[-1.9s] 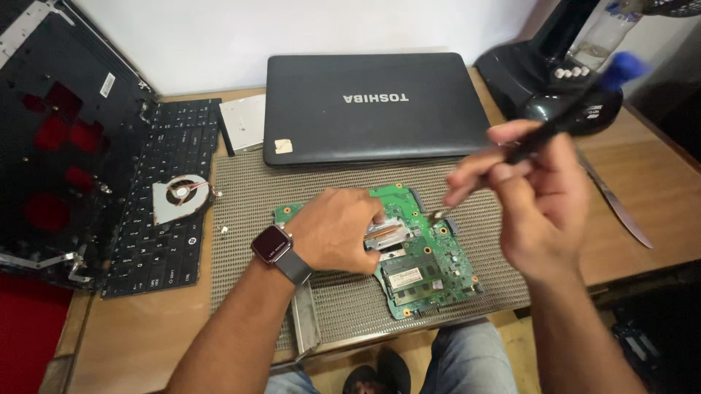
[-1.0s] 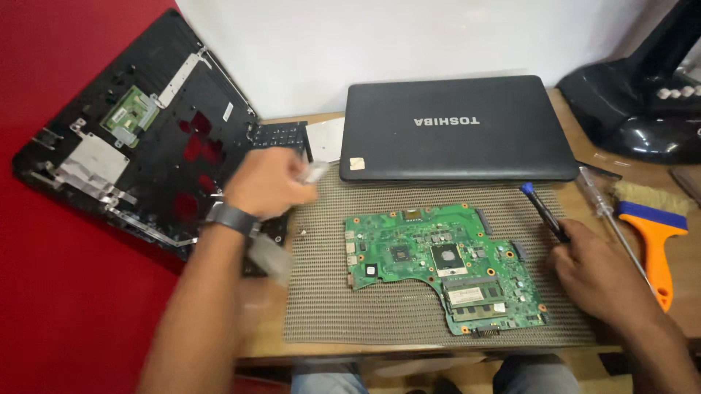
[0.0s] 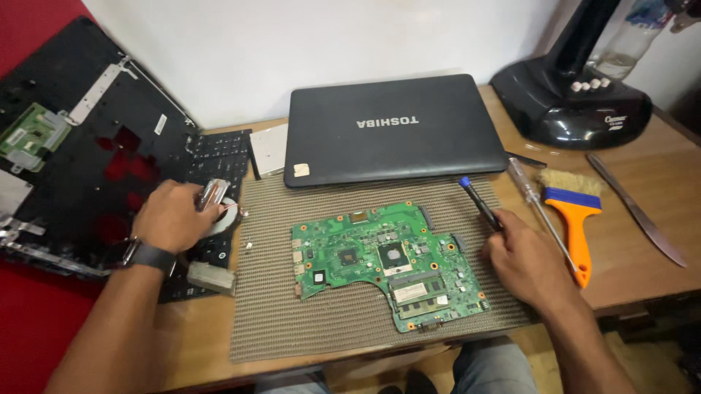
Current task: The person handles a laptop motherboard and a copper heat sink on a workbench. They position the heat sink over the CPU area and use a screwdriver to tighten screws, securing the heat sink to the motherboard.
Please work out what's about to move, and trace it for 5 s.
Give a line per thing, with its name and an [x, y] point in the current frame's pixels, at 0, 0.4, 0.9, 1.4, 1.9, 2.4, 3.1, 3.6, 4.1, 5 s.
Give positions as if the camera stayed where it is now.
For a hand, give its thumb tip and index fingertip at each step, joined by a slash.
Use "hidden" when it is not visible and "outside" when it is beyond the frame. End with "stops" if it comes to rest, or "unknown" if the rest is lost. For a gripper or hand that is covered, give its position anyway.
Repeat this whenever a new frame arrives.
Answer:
green laptop motherboard: [389, 264] [389, 264] [392, 259] [374, 261] [358, 265] [358, 269] [353, 271] [349, 276] [342, 284] [345, 287]
copper pipe heat sink: [206, 230] [191, 229] stops
black screwdriver with blue cap: [495, 224] [493, 223] [494, 223] [490, 222] [482, 223] [479, 226] [467, 226] [462, 251] stops
left hand: [222, 207]/[200, 194] [349, 295]/[342, 213] [354, 293]/[353, 220] [350, 308]/[326, 227] [344, 314]/[337, 261] [346, 322]/[352, 265] [343, 328]/[349, 270] [342, 307]/[342, 279] [315, 316]/[319, 310] [317, 338]/[319, 326]
right hand: [498, 239]/[492, 230] [498, 239]/[491, 213] [500, 236]/[489, 214] [498, 238]/[492, 216] [466, 237]/[487, 215] [490, 240]/[479, 210] [470, 235]/[470, 212] [370, 305]/[422, 182] [379, 287]/[416, 198] [453, 355]/[447, 190]

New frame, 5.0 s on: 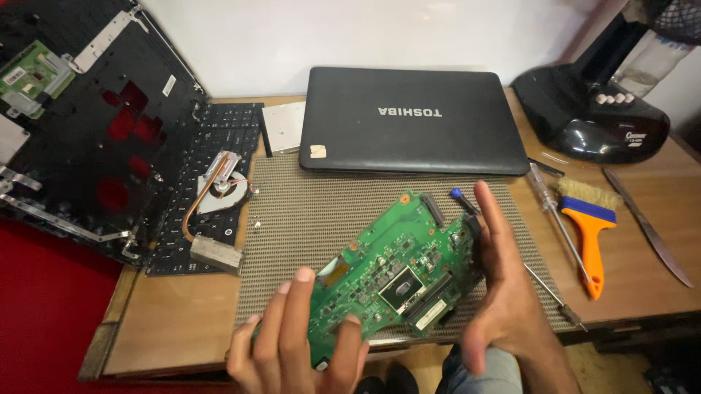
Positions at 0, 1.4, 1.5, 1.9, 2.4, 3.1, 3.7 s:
green laptop motherboard: [389, 282] [384, 286] [386, 288] [382, 288] [381, 288] [369, 293] [420, 315]
left hand: [349, 333]/[349, 320] [349, 324]/[346, 329] [353, 328]/[347, 331] [350, 328]/[342, 331] [357, 347]/[324, 325] [340, 359]/[303, 335] [293, 342]/[300, 297]
right hand: [495, 364]/[484, 190] [409, 297]/[496, 186] [413, 306]/[493, 182] [405, 309]/[490, 190] [548, 259]/[536, 268] [576, 309]/[558, 336] [537, 348]/[526, 322]

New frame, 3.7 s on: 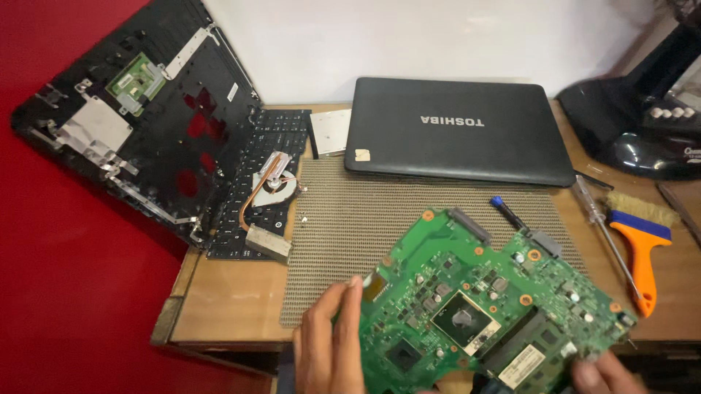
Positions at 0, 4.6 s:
green laptop motherboard: [460, 315] [427, 254]
right hand: [579, 364]/[568, 337] [476, 232]/[477, 224]

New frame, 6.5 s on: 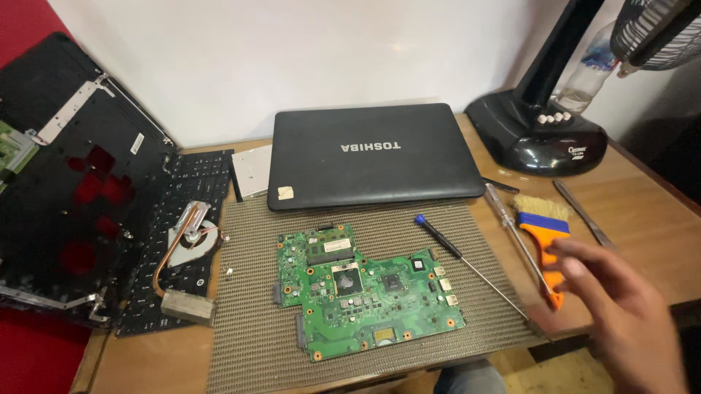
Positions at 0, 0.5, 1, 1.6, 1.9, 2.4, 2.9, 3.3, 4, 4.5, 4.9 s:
copper pipe heat sink: [170, 253] [170, 253] [170, 253] [170, 253] [170, 253] [170, 253] [170, 253] [166, 255] [166, 256] [155, 245] [184, 251]
right hand: [566, 264]/[550, 249] [541, 290]/[539, 275] [458, 270]/[458, 251] stops

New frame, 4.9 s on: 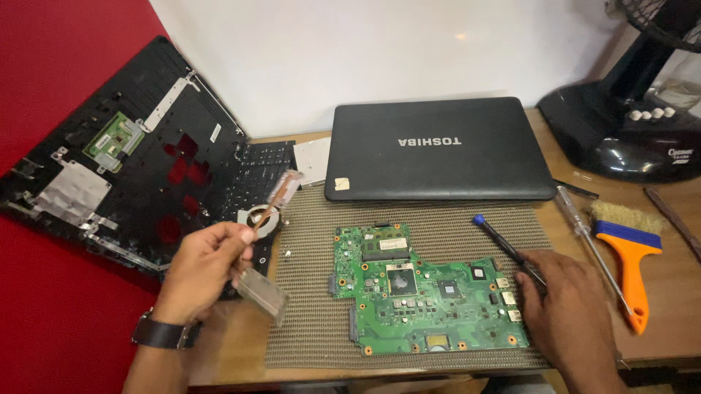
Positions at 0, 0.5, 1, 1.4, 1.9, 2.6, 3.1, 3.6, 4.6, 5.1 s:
copper pipe heat sink: [255, 230] [310, 267] [346, 300] [334, 286] [334, 280] [334, 273] [357, 267] [362, 270] [337, 270] [343, 279]
left hand: [251, 233]/[252, 246] [302, 276]/[310, 283] [339, 304]/[346, 315] [329, 285]/[334, 296] [333, 281]/[338, 289] [335, 268]/[332, 278] [360, 259]/[362, 262] [366, 268]/[363, 269] [337, 262]/[336, 271] [346, 271]/[348, 273]
right hand: [522, 278]/[520, 255] [512, 270]/[523, 243] [488, 270]/[489, 251] [488, 271]/[489, 254] [489, 271]/[488, 252] [488, 272]/[490, 254] [489, 271]/[490, 254] [489, 273]/[491, 254] [458, 260]/[448, 235] [430, 281]/[419, 259]

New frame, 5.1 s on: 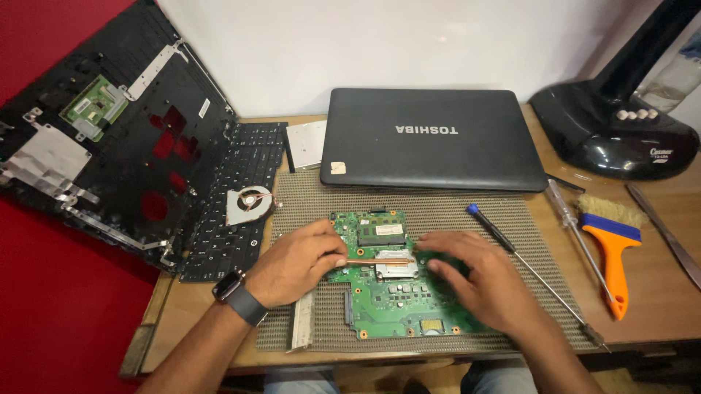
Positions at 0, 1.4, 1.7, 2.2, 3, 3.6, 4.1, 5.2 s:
green laptop motherboard: [414, 285] [414, 285] [414, 285] [419, 280] [424, 265] [416, 281] [413, 275] [421, 264]
copper pipe heat sink: [342, 264] [391, 265] [456, 254] [528, 240] [565, 219] [510, 234] [489, 245] [419, 258]
left hand: [344, 256]/[345, 259] [396, 265]/[394, 266] [469, 318]/[456, 260] [468, 348]/[481, 248] [420, 325]/[449, 348] [388, 273]/[403, 255] [417, 331]/[388, 227] [389, 264]/[384, 234]
right hand: [429, 268]/[418, 246] [468, 347]/[442, 320] [532, 345]/[505, 312] [612, 335]/[582, 297] [653, 310]/[620, 278] [594, 320]/[564, 287] [569, 327]/[537, 301] [424, 344]/[431, 317]

